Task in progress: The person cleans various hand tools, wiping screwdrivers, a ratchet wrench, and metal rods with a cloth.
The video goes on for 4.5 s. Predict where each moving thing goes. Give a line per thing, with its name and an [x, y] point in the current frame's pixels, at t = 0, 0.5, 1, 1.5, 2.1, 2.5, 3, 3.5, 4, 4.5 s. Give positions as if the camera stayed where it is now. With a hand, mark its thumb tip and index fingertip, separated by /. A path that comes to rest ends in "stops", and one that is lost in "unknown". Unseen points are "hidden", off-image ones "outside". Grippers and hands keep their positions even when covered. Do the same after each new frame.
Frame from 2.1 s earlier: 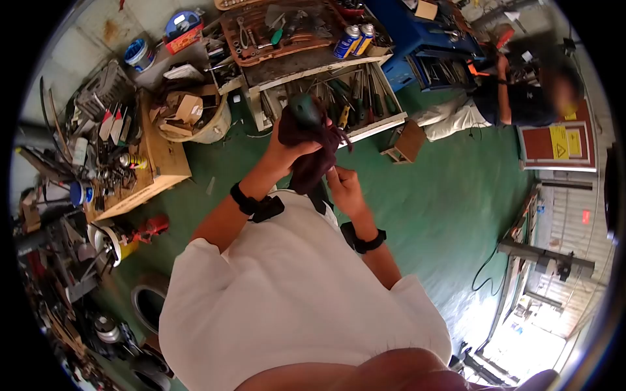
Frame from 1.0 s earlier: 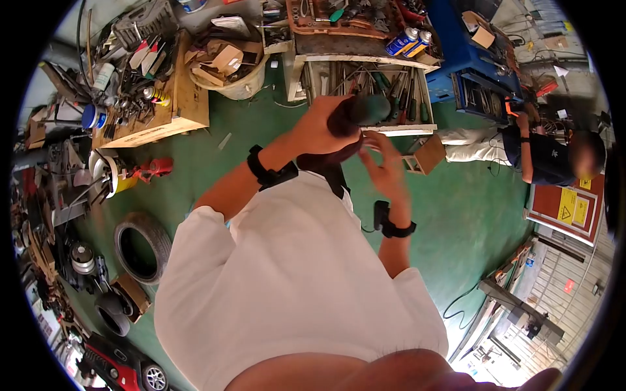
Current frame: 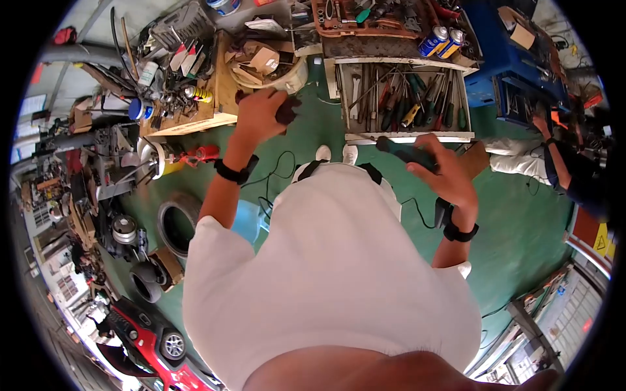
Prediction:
dark maroon cloth: [284, 109] [314, 119] [311, 116] [270, 106] [358, 98] [347, 97] [264, 80] [225, 91] [371, 131] [354, 135]
long screwdriver with green and black handle: [358, 138] [363, 141] [374, 132] [437, 87] [355, 86] [361, 96] [354, 115] [393, 112] [369, 128] [364, 140]
left hand: [284, 115]/[284, 101] [315, 126]/[318, 112] [313, 118]/[316, 95] [236, 100]/[249, 88] [368, 120]/[368, 106] [363, 100]/[354, 88] [278, 75]/[265, 68] [241, 91]/[227, 86] [362, 145]/[364, 114] [345, 139]/[354, 116]
right hand: [413, 161]/[422, 141] [398, 159]/[403, 145] [417, 152]/[422, 145] [440, 140]/[441, 141] [381, 128]/[386, 125] [386, 135]/[392, 130] [400, 157]/[405, 149] [420, 148]/[426, 144] [390, 144]/[394, 136] [392, 157]/[397, 153]

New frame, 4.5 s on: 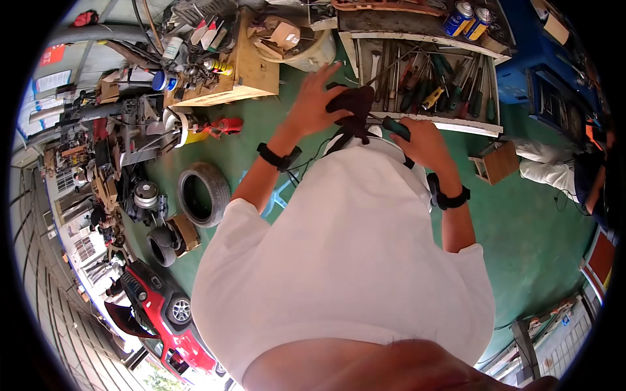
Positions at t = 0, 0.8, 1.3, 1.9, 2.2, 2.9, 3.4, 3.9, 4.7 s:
dark maroon cloth: [353, 108] [330, 91] [346, 98] [326, 79] [314, 73] [356, 69] [363, 96] [366, 104] [371, 99]
long screwdriver with green and black handle: [364, 114] [370, 110] [376, 105] [401, 110] [399, 108] [364, 87] [364, 84] [360, 104] [368, 102]
left hand: [344, 112]/[352, 86] [330, 94]/[336, 80] [347, 105]/[350, 88] [329, 86]/[330, 71] [316, 77]/[316, 63] [352, 72]/[359, 46] [351, 104]/[371, 72] [361, 115]/[372, 85] [364, 106]/[377, 83]
right hand: [395, 136]/[402, 132] [411, 139]/[419, 137] [411, 129]/[417, 122] [458, 151]/[463, 140] [457, 156]/[462, 146] [400, 113]/[409, 108] [390, 103]/[400, 100] [387, 122]/[395, 117] [400, 123]/[404, 113]

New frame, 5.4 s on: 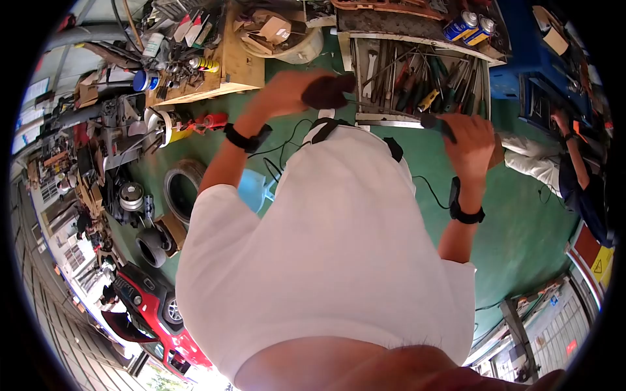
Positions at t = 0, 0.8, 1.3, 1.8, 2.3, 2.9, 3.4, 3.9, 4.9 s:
dark maroon cloth: [328, 92] [333, 82] [279, 53] [296, 69] [303, 100] [322, 100] [310, 81] [313, 74] [296, 45]
long screwdriver with green and black handle: [377, 108] [352, 96] [453, 140] [473, 128] [466, 93] [458, 87] [461, 88] hidden hidden
left hand: [317, 101]/[333, 78] [323, 88]/[339, 67] [274, 59]/[277, 43] [289, 78]/[291, 65] [292, 117]/[296, 94] [312, 114]/[316, 96] [302, 94]/[305, 78] [308, 85]/[306, 68] [295, 54]/[299, 45]
right hand: [450, 130]/[447, 117] [413, 122]/[418, 109] [482, 177]/[493, 174] [471, 151]/[470, 163] [463, 115]/[465, 120] [440, 111]/[459, 103] [446, 106]/[461, 103] [448, 109]/[460, 105] [353, 26]/[353, 22]

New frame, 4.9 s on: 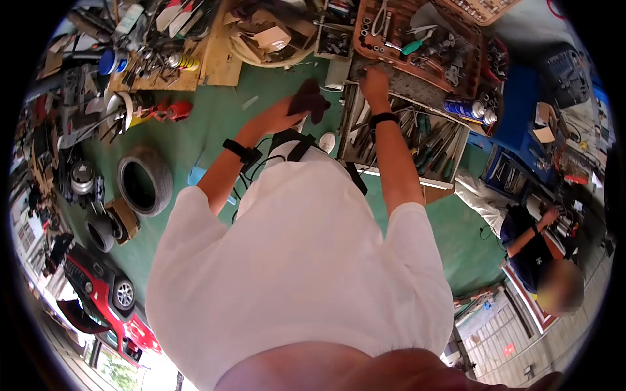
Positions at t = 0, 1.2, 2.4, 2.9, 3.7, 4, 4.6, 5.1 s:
dark maroon cloth: [309, 101] [418, 89] [394, 43] [365, 10] [375, 27] [374, 42] [421, 119] [428, 80]
left hand: [307, 115]/[311, 100] [405, 85]/[422, 82] [375, 34]/[393, 18] [343, 15]/outside [353, 30]/[377, 7] [356, 45]/[382, 28] [382, 73]/[405, 62] [356, 52]/[359, 45]
right hand: [365, 77]/[366, 71] [389, 157]/[395, 159] [376, 80]/[384, 82] [371, 84]/[380, 83] [371, 76]/[377, 73] [376, 81]/[381, 75] [418, 110]/[437, 124] [420, 79]/[432, 76]

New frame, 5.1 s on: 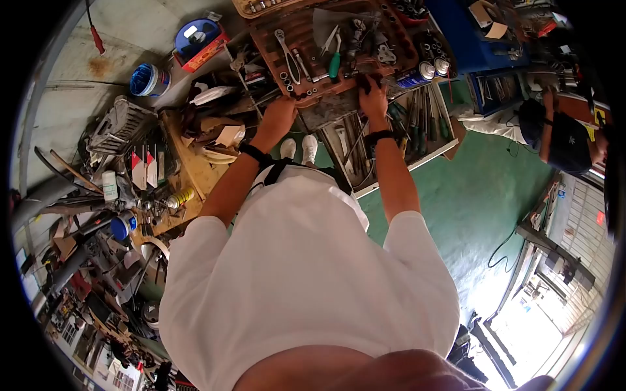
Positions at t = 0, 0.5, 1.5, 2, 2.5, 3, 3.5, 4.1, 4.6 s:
dark maroon cloth: [368, 82] [373, 76] [326, 120] [234, 52] [269, 72] [258, 91] [236, 65] [272, 70] [290, 56]
chrome ratchet wrench with black grip: [288, 56] [288, 56] [288, 56] [288, 56] [288, 56] [287, 48] [287, 63] [312, 61] [312, 77]
left hand: [295, 111]/[293, 104] [292, 112]/[296, 101] [339, 140]/[339, 103] [247, 54]/[232, 43] [276, 77]/[262, 63] [265, 97]/[257, 82] [235, 76]/[228, 49] [262, 74]/[269, 56] [310, 84]/[290, 46]
right hand: [361, 88]/[368, 74] [368, 77]/[377, 72] [335, 112]/[338, 107] [305, 112]/[308, 100] [288, 72]/[297, 64] [283, 58]/[302, 52] [288, 87]/[294, 85] [321, 92]/[330, 83] [313, 96]/[320, 86]

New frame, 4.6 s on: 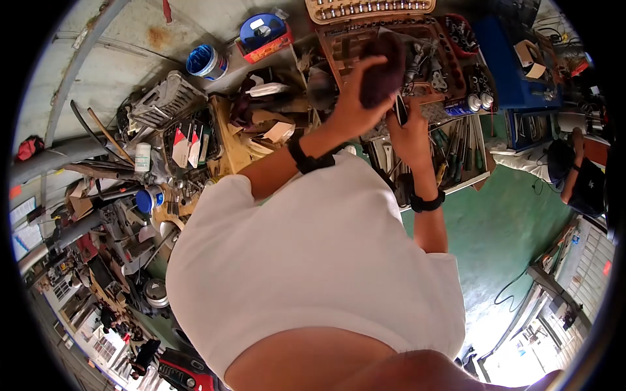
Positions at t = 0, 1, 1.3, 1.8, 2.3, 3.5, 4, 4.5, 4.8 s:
dark maroon cloth: [381, 71] [389, 56] [373, 41] [411, 77] [400, 82] [392, 86] [399, 90] [396, 92] [380, 72]
chrome ratchet wrench with black grip: [395, 94] [414, 105] [409, 117] [421, 120] [409, 117] [413, 118] [419, 122] [416, 122] [413, 118]
left hand: [393, 99]/[384, 62] [393, 75]/[399, 40] [382, 43]/[379, 13] [391, 97]/[418, 72] [396, 90]/[415, 70] [377, 82]/[403, 69] [390, 103]/[405, 85] [394, 99]/[406, 86] [379, 78]/[389, 62]
right hand: [391, 111]/[398, 103] [418, 137]/[423, 125] [421, 148]/[427, 127] [424, 144]/[431, 126] [415, 144]/[424, 123] [419, 145]/[427, 125] stops

